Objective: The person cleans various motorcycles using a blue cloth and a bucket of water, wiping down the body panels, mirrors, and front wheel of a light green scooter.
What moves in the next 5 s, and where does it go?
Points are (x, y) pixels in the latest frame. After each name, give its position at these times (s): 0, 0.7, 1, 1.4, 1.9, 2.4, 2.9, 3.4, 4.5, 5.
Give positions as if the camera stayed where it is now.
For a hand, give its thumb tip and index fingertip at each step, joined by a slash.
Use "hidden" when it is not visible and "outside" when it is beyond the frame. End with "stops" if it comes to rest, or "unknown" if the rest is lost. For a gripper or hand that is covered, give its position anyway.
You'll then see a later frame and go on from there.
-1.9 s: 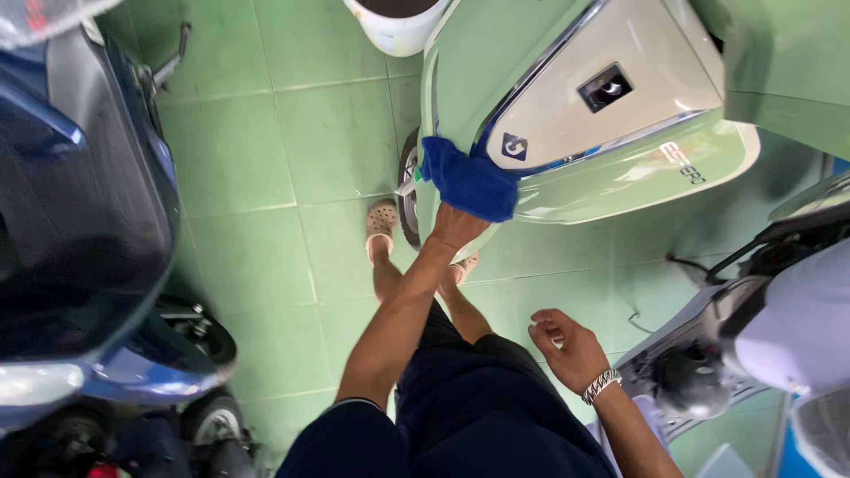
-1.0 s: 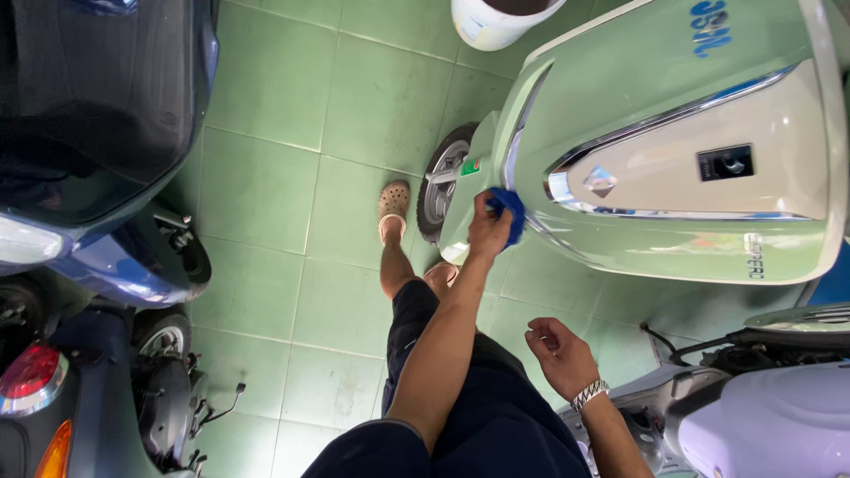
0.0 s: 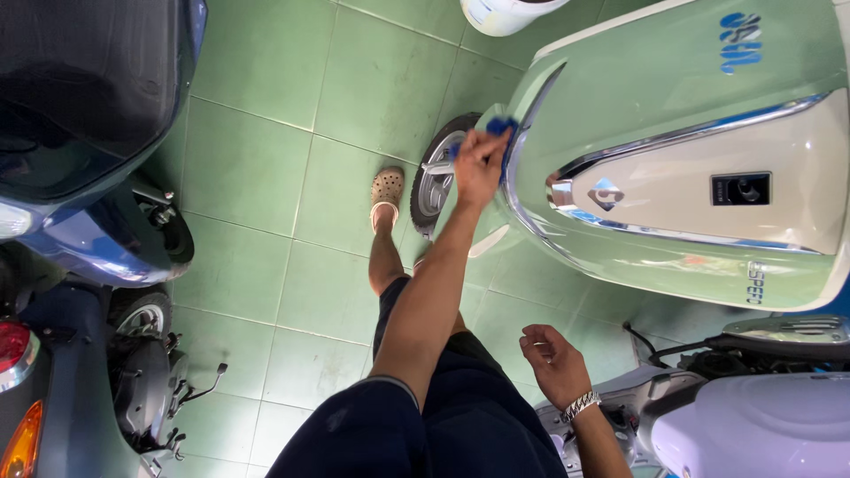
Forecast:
blue cloth: (497, 130) (585, 289) (671, 314) (765, 315) (691, 309) (812, 319) outside outside outside outside
left hand: (501, 148)/(506, 133) (566, 266)/(565, 255) (649, 296)/(651, 288) (744, 302)/(747, 268) (704, 304)/(703, 294) (592, 242)/(608, 229) (556, 244)/(560, 235) (568, 252)/(572, 241) outside outside
right hand: (522, 341)/(525, 333) (575, 372)/(572, 353) (644, 340)/(668, 313) (739, 317)/(770, 325) (678, 298)/(698, 308) (780, 296)/outside outside outside outside outside

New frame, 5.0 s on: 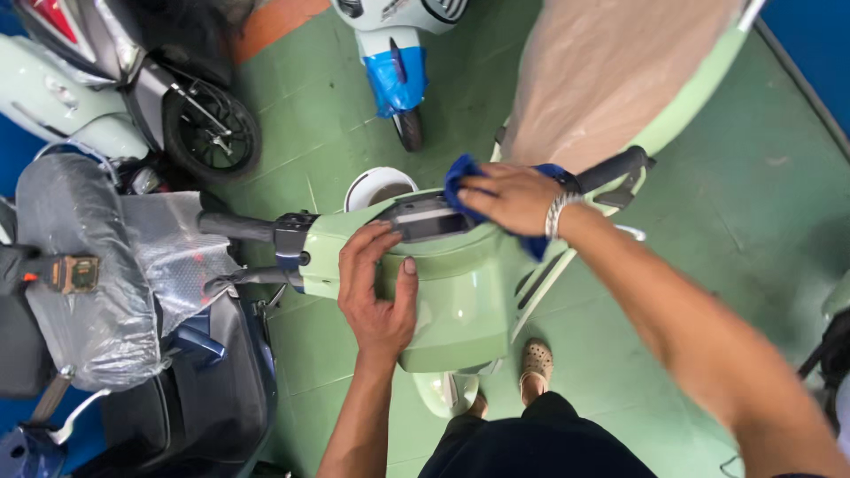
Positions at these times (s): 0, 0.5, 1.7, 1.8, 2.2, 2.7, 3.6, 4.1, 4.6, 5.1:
blue cloth: (491, 197) (348, 223) (263, 243) (275, 253) (369, 290) (356, 267) (349, 385) (404, 363) (411, 372) (377, 348)
scooter front wheel: (414, 347) (414, 347) (414, 347) (414, 347) (414, 347) (414, 347) (414, 347) (414, 347) (443, 379) (399, 369)
light green scooter handlebar: (432, 266) (451, 274) (365, 285) (373, 273) (428, 273) hidden hidden hidden hidden hidden
left hand: (404, 263)/(393, 243) (286, 353)/(288, 346) (253, 305)/(257, 300) (248, 300)/(252, 295) (222, 310)/(227, 307) (265, 270)/(269, 267) (337, 373)/(341, 363) (408, 360)/(400, 337) (412, 378)/(420, 364) (375, 361)/(380, 347)
right hand: (467, 196)/(465, 181) (333, 255)/(340, 228) (264, 283)/(251, 254) (274, 297)/(262, 275) (366, 299)/(360, 278) (357, 284)/(357, 257) (342, 390)/(359, 380) (433, 396)/(440, 391) (481, 386)/(479, 373) (405, 368)/(412, 359)

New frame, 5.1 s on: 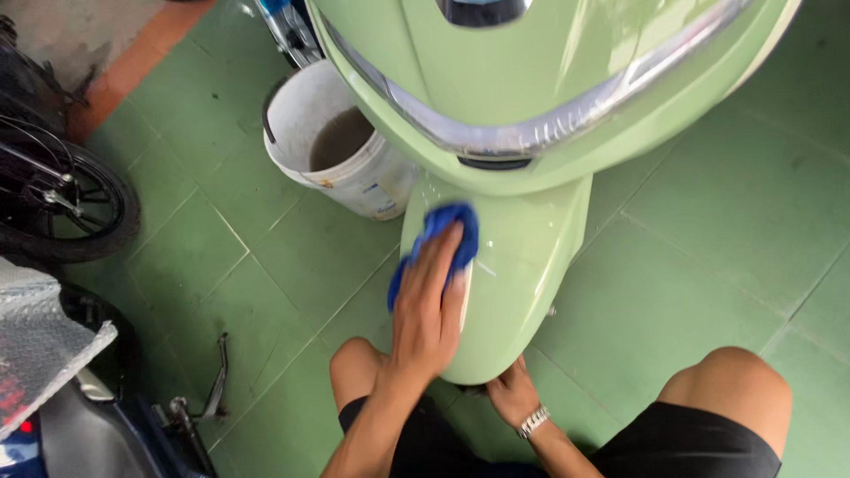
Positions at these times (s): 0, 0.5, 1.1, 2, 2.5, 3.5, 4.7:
blue cloth: (438, 246) (509, 301) (514, 262) (515, 215) (592, 247) (519, 209) (439, 355)
scooter front wheel: (475, 382) (479, 375) (483, 366) stops
left hand: (450, 282)/(444, 238) (546, 301)/(548, 240) (492, 307)/(499, 263) (440, 290)/(435, 266) (390, 331)/(388, 315) (403, 336)/(403, 318) (405, 352)/(397, 337)
right hand: (488, 368)/(489, 349) (493, 366)/(500, 337) (513, 325)/(528, 266) (540, 205)/(557, 180) (582, 262)/(592, 254) (515, 214)/(524, 174) (448, 399)/(425, 368)

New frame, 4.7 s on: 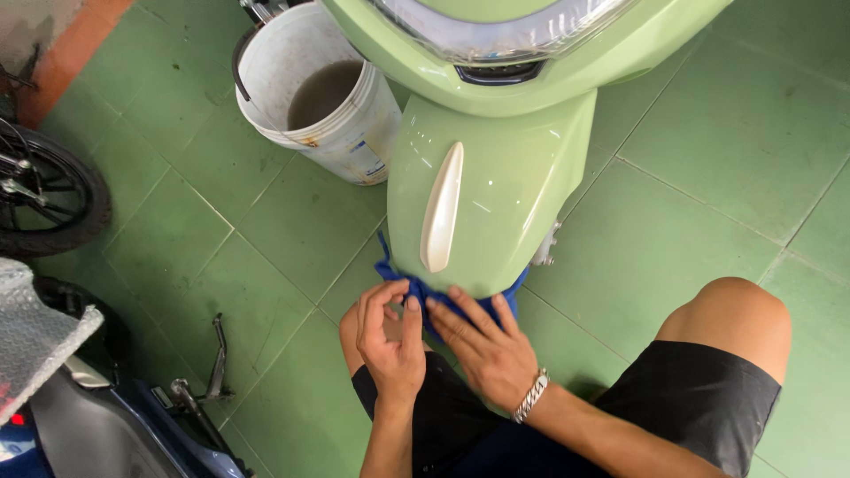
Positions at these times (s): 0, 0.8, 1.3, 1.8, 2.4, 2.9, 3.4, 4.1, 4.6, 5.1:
blue cloth: (449, 303) (576, 192) (563, 212) (558, 241) (547, 233) (540, 228) (551, 217) (549, 271) (532, 273) (524, 295)
scooter front wheel: (487, 322) (487, 322) (487, 322) (481, 259) (477, 253) (480, 256) (476, 251) (471, 248) (472, 242) (472, 237)
left hand: (414, 301)/(405, 286) (550, 354)/(546, 335) (536, 361)/(534, 345) (461, 320)/(464, 301) (460, 318)/(460, 298) (461, 316)/(460, 299) (459, 317)/(458, 300) (465, 318)/(463, 304) (465, 311)/(464, 302) (463, 308)/(464, 301)
right hand: (461, 345)/(436, 316) (584, 187)/(592, 162) (541, 246)/(555, 217) (559, 245)/(562, 262) (542, 244)/(545, 235) (534, 244)/(534, 238) (549, 229)/(551, 220) (514, 244)/(508, 231) (550, 255)/(541, 241) (537, 263)/(541, 264)

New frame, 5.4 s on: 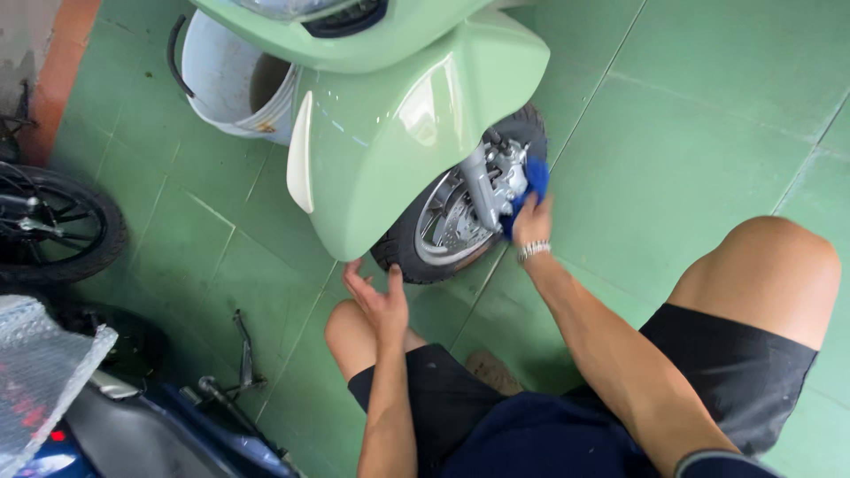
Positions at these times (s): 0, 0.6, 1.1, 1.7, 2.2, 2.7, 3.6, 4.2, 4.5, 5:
blue cloth: (529, 190) (503, 235) (516, 247) (508, 265) (492, 272) (494, 253) (490, 264) (492, 252) (506, 248) (505, 256)
scooter front wheel: (464, 202) (465, 282) (498, 254) (500, 258) (494, 245) (498, 238) (492, 232) (487, 222) (489, 228) (493, 238)
left hand: (391, 273)/(361, 261) (447, 298)/(409, 272) (450, 312)/(416, 285) (471, 316)/(431, 289) (494, 302)/(449, 286) (454, 302)/(419, 274) (485, 294)/(429, 285) (449, 290)/(402, 267) (453, 294)/(406, 269) (471, 303)/(425, 282)
right hand: (517, 201)/(517, 203) (490, 249)/(486, 236) (504, 250)/(512, 258) (501, 267)/(509, 272) (485, 275)/(493, 282) (483, 260)/(495, 258) (482, 271)/(480, 270) (484, 260)/(503, 253) (492, 254)/(506, 226) (498, 256)/(506, 247)

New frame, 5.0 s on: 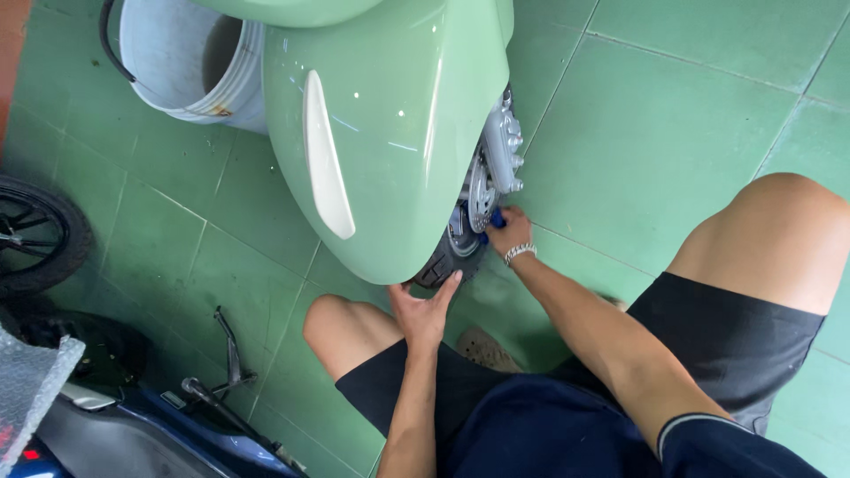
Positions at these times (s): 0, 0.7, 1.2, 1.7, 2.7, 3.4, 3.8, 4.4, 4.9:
blue cloth: (493, 223) (457, 245) (509, 176) (452, 249) (451, 256) (541, 303) (513, 286) (441, 163) (427, 153)
scooter front wheel: (474, 206) (468, 185) (447, 189) (459, 178) (464, 174) (393, 219) (393, 219) (380, 205) (414, 257)
left hand: (457, 276)/(409, 258) (388, 227)/(385, 218) (418, 264)/(376, 245) (434, 258)/(398, 243) (419, 245)/(384, 231) (529, 314)/(511, 253) (485, 274)/(488, 294) (468, 179)/(454, 158) (460, 163)/(437, 152)
right hand: (485, 224)/(494, 215) (455, 238)/(464, 245) (502, 179)/(510, 156) (447, 239)/(459, 238) (447, 242)/(457, 246) (554, 321)/(554, 297) (534, 292)/(550, 291) (584, 272)/(561, 245) (587, 257)/(561, 245)

